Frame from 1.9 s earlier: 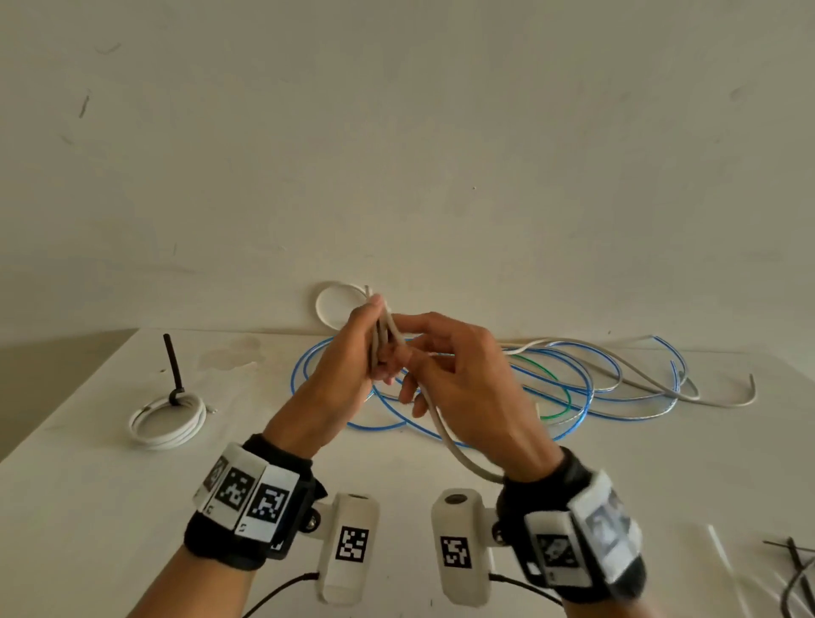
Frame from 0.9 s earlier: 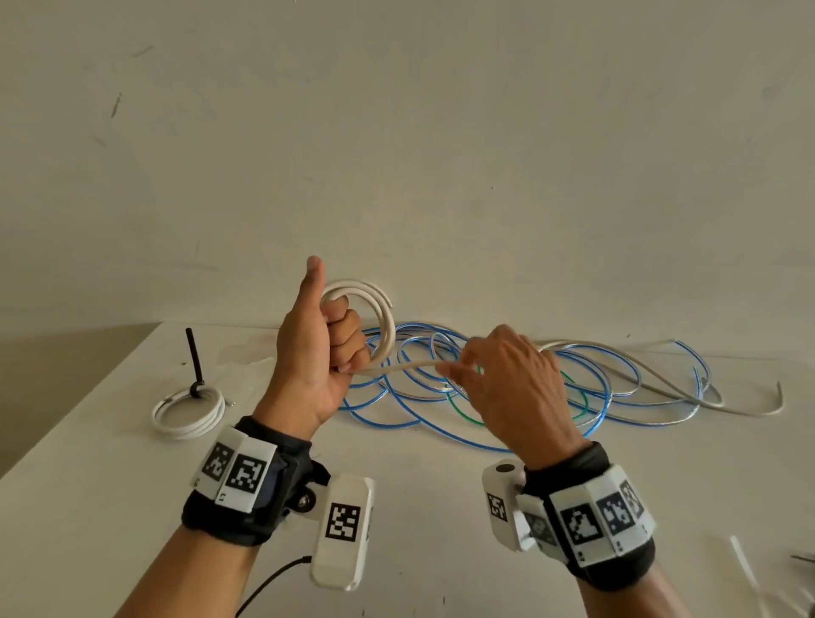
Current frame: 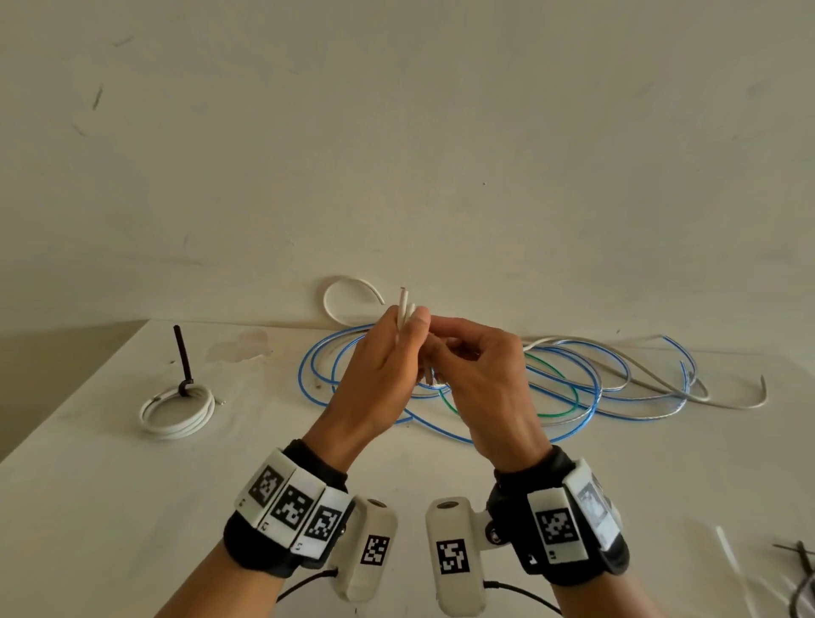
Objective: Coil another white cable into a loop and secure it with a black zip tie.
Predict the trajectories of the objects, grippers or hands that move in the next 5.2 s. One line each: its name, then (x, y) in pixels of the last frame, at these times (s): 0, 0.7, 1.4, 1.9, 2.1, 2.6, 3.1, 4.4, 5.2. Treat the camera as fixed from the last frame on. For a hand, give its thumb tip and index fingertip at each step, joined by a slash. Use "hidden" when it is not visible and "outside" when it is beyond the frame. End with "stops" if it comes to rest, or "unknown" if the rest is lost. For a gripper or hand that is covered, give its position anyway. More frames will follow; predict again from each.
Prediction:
white cable: (409, 331) (400, 365) (406, 365) (404, 371) (406, 376) (413, 385) (429, 371) (666, 511) (429, 420)
black zip tie: hidden hidden hidden hidden hidden hidden hidden (801, 578) (430, 372)
left hand: (419, 309)/(432, 347) (386, 289)/(402, 371) (391, 291)/(374, 341) (391, 316)/(383, 337) (394, 322)/(391, 348) (396, 325)/(408, 337) (401, 313)/(419, 335) (656, 433)/(656, 464) (402, 359)/(408, 368)
right hand: (424, 331)/(414, 323) (417, 338)/(409, 316) (415, 333)/(414, 345) (421, 333)/(414, 312) (417, 337)/(407, 325) (411, 347)/(407, 346) (432, 329)/(429, 318) (801, 546)/outside (426, 380)/(433, 379)

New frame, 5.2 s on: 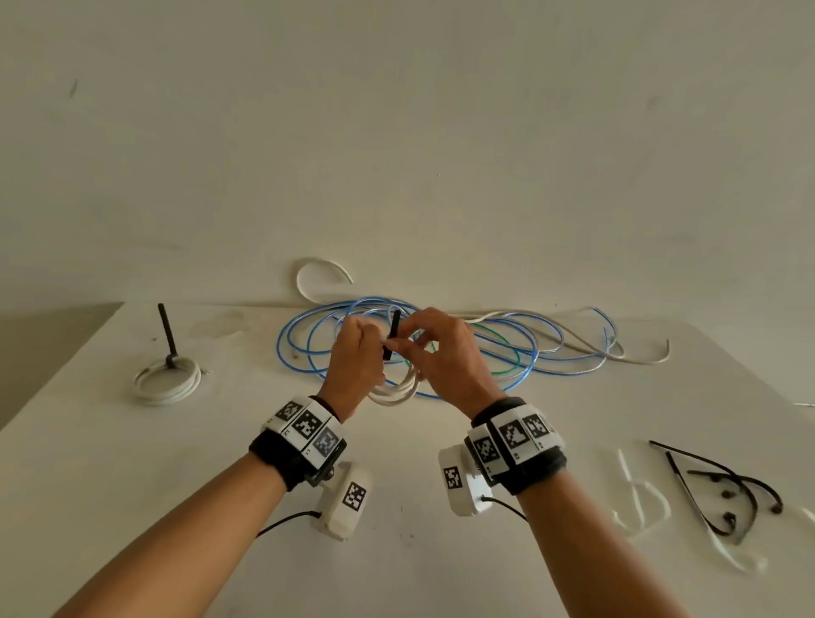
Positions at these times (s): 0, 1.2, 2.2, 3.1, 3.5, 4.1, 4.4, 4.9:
white cable: (393, 376) (354, 339) (365, 339) (380, 358) (400, 373) (394, 371) (367, 339) (365, 334)
black zip tie: (392, 333) (357, 315) (373, 316) (388, 331) (413, 328) (411, 316) (355, 305) (358, 299)
left hand: (369, 326)/(374, 334) (343, 290)/(347, 308) (359, 297)/(359, 312) (382, 307)/(380, 326) (401, 325)/(396, 348) (401, 315)/(398, 344) (346, 284)/(356, 313) (350, 280)/(361, 311)
right hand: (389, 340)/(395, 338) (365, 312)/(363, 334) (379, 311)/(373, 330) (389, 299)/(378, 311) (429, 288)/(422, 298) (432, 281)/(417, 296) (365, 351)/(371, 302) (377, 303)/(381, 307)

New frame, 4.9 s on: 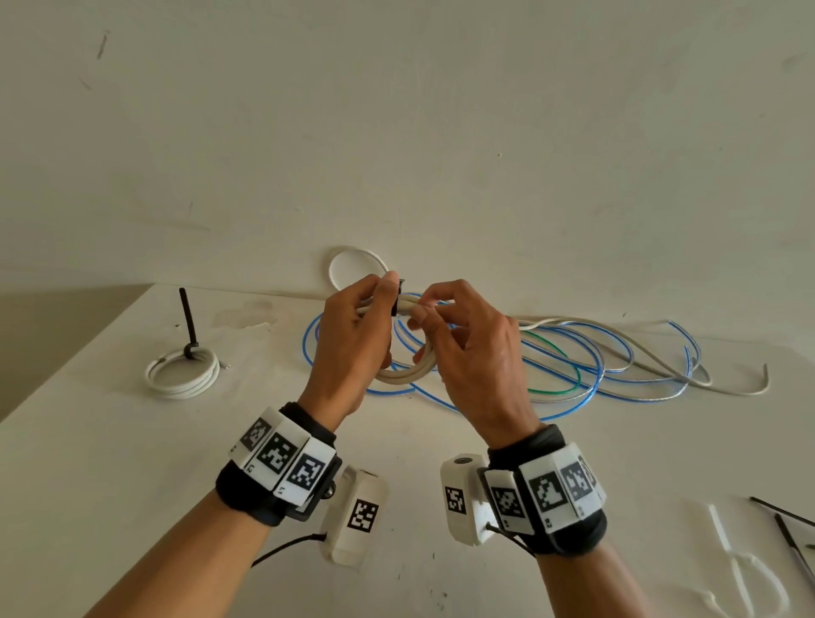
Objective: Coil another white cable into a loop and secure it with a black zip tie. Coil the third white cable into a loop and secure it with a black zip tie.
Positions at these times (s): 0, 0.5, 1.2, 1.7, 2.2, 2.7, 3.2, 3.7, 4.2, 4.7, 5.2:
white cable: (404, 340) (425, 333) (434, 367) (439, 374) (440, 378) (432, 361) (318, 361) (182, 371) (161, 385) stops
black zip tie: (397, 297) (421, 285) (451, 290) (461, 295) (459, 298) (466, 301) (325, 318) (205, 318) (164, 336) stops
white cable: (349, 268) (349, 268) (349, 268) (349, 268) (349, 268) (349, 268) (349, 268) (349, 268) (349, 268) (349, 268) (373, 283)
left hand: (390, 274)/(400, 312) (416, 286)/(435, 303) (431, 303)/(447, 334) (444, 310)/(441, 345) (444, 317)/(449, 349) (420, 340)/(425, 343) (279, 316)/(296, 328) (160, 370)/(161, 354) (126, 363)/(108, 344) (307, 345)/(298, 335) (357, 270)/(364, 260)
right hand: (421, 304)/(425, 309) (444, 289)/(438, 292) (450, 295)/(426, 315) (457, 299)/(435, 315) (458, 303)/(438, 318) (460, 295)/(453, 303) (317, 331)/(327, 334) (198, 359)/(211, 360) (192, 369)/(202, 369) (366, 350)/(370, 345) (412, 344)/(416, 336)

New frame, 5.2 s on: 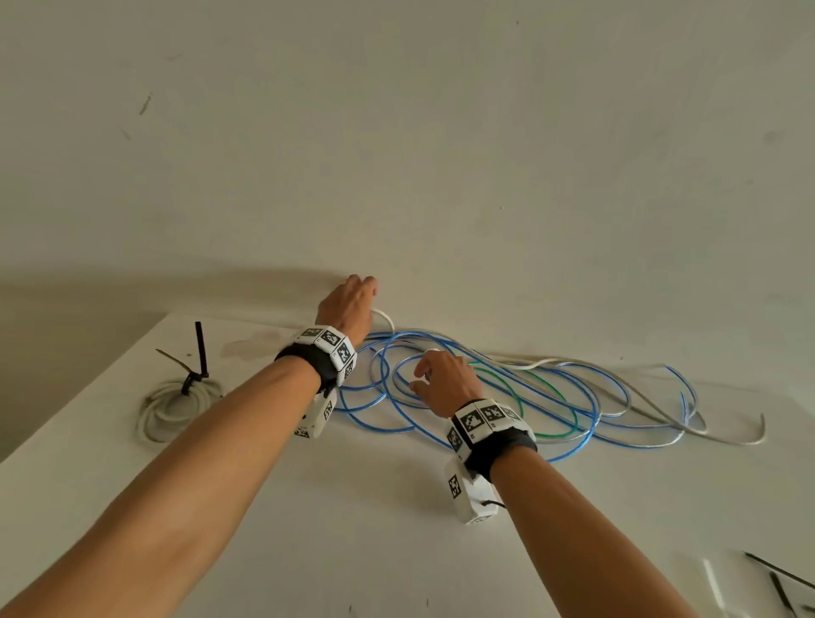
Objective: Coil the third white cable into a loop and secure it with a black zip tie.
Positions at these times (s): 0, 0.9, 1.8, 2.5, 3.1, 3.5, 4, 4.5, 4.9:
white cable: (378, 319) (540, 245) (467, 418) (475, 343) (443, 330) (439, 340) (435, 350) (380, 366) (382, 347)
left hand: (364, 307)/(371, 297) (399, 229)/(428, 242) (381, 334)/(392, 296) (402, 379)/(423, 379) (400, 344)/(423, 352) (424, 343)/(411, 333) (406, 325)/(401, 364) (357, 296)/(384, 303) (342, 271)/(323, 309)
right hand: (414, 381)/(418, 372) (571, 256)/(554, 287) (512, 421)/(511, 381) (495, 306)/(483, 329) (437, 349)/(421, 340) (432, 346)/(420, 357) (456, 325)/(440, 361) (372, 379)/(380, 398) (386, 386)/(432, 418)

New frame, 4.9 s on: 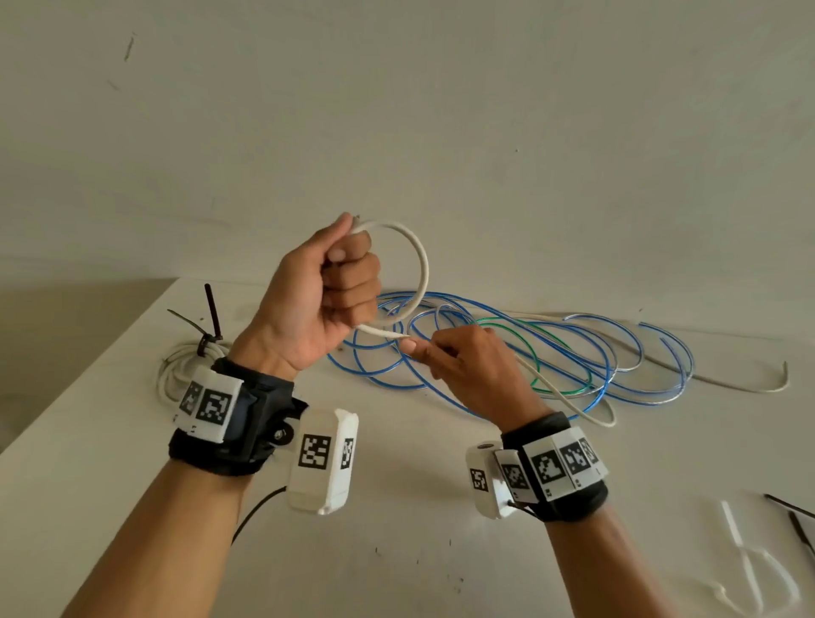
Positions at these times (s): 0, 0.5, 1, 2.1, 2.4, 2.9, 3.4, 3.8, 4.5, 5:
white cable: (397, 299) (467, 317) (456, 288) (410, 285) (383, 281) (380, 273) (306, 251) (433, 286) (420, 294) (386, 285)
left hand: (352, 219)/(335, 258) (463, 321)/(444, 348) (425, 268)/(418, 306) (388, 258)/(422, 279) (354, 242)/(370, 269) (342, 228)/(368, 263) (253, 199)/(268, 236) (438, 290)/(440, 326) (393, 261)/(442, 286) (334, 238)/(352, 270)
right hand: (403, 339)/(449, 372) (465, 308)/(489, 336) (491, 285)/(488, 303) (410, 311)/(393, 286) (396, 322)/(405, 311) (402, 335)/(401, 346) (430, 322)/(470, 363) (480, 297)/(450, 298) (395, 317)/(401, 310) (382, 335)/(385, 339)

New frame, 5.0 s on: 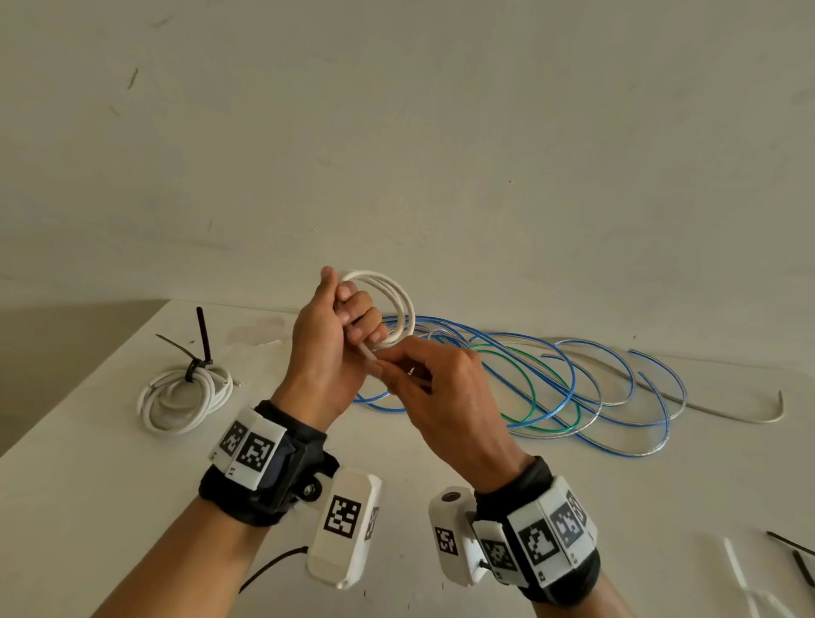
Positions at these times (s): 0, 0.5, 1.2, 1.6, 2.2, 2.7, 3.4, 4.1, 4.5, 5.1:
white cable: (379, 312) (362, 314) (390, 327) (398, 348) (397, 361) (405, 352) (442, 375) (422, 361) (423, 369) (509, 406)
left hand: (328, 264)/(346, 298) (321, 265)/(334, 294) (346, 285)/(359, 317) (400, 266)/(389, 320) (377, 299)/(400, 292) (389, 294)/(394, 308) (418, 311)/(423, 336) (406, 299)/(414, 325) (398, 319)/(400, 347) (488, 352)/(504, 385)
right hand: (375, 364)/(378, 367) (381, 372)/(382, 376) (433, 323)/(453, 289) (426, 340)/(411, 306) (414, 348)/(409, 289) (421, 338)/(423, 319) (441, 316)/(455, 339) (432, 339)/(425, 318) (428, 349)/(431, 337) (534, 313)/(540, 359)

